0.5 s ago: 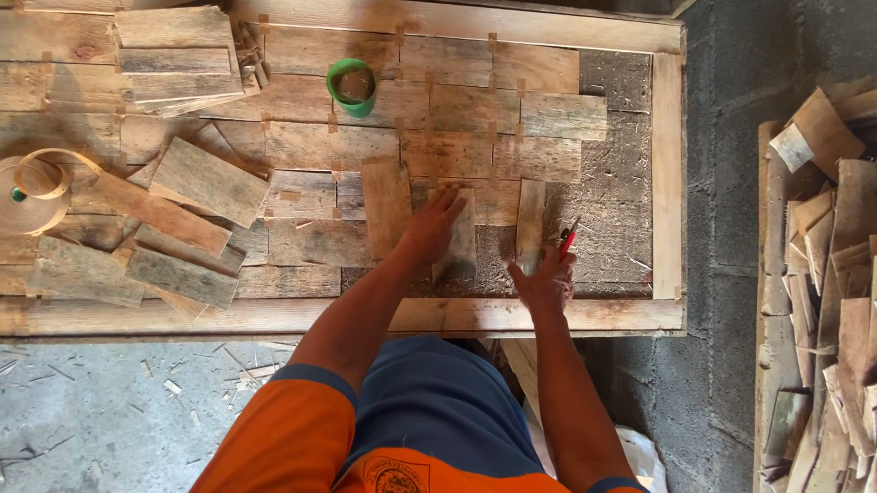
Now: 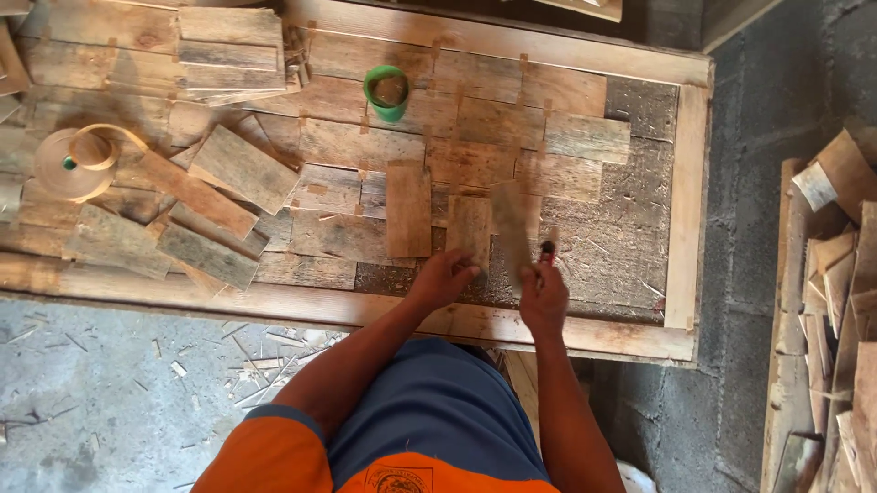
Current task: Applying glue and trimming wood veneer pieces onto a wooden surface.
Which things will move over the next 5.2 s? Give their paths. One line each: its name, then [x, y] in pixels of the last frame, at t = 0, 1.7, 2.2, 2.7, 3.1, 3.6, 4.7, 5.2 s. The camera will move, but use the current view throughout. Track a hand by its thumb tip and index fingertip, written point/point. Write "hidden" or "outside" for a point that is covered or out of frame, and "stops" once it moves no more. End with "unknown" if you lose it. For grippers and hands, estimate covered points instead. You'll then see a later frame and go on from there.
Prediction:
red utility knife: [547, 256] [555, 266] [555, 266] [555, 266] [555, 266] [555, 266] [553, 266] [583, 265]
dark-stained veneer piece: [469, 236] [469, 236] [469, 236] [469, 236] [469, 236] [481, 247] [466, 226] [522, 207]
left hand: [473, 268]/[472, 255] [432, 253]/[416, 236] [434, 263]/[401, 232] [432, 262]/[398, 228] [420, 257]/[387, 227] [389, 249]/[373, 236] [420, 222]/[426, 211] [483, 206]/[485, 193]
right hand: [530, 268]/[535, 270] outside unknown

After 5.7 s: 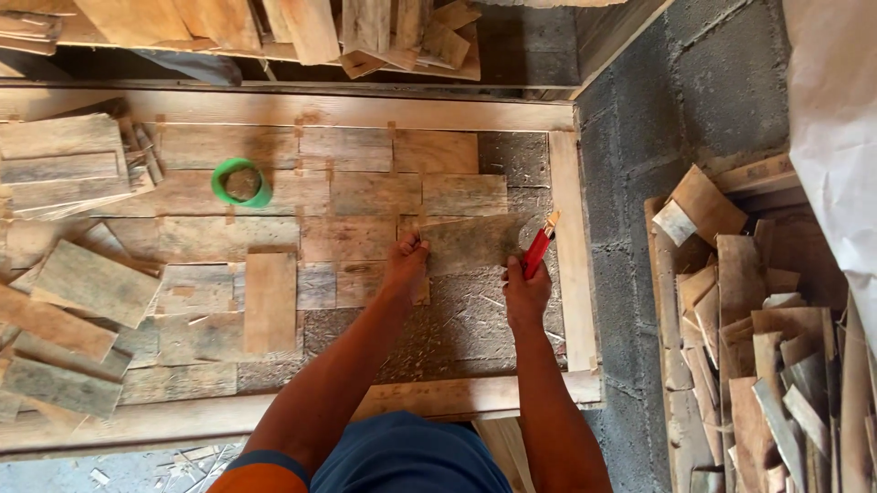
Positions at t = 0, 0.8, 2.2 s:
red utility knife: [539, 248] [563, 165] [553, 159]
dark-stained veneer piece: [470, 244] [505, 160] [497, 156]
left hand: [427, 243]/[430, 235] [436, 193]/[452, 166] [439, 190]/[458, 164]
right hand: [511, 258]/[516, 254] [539, 174]/[546, 173] [530, 171]/[537, 174]

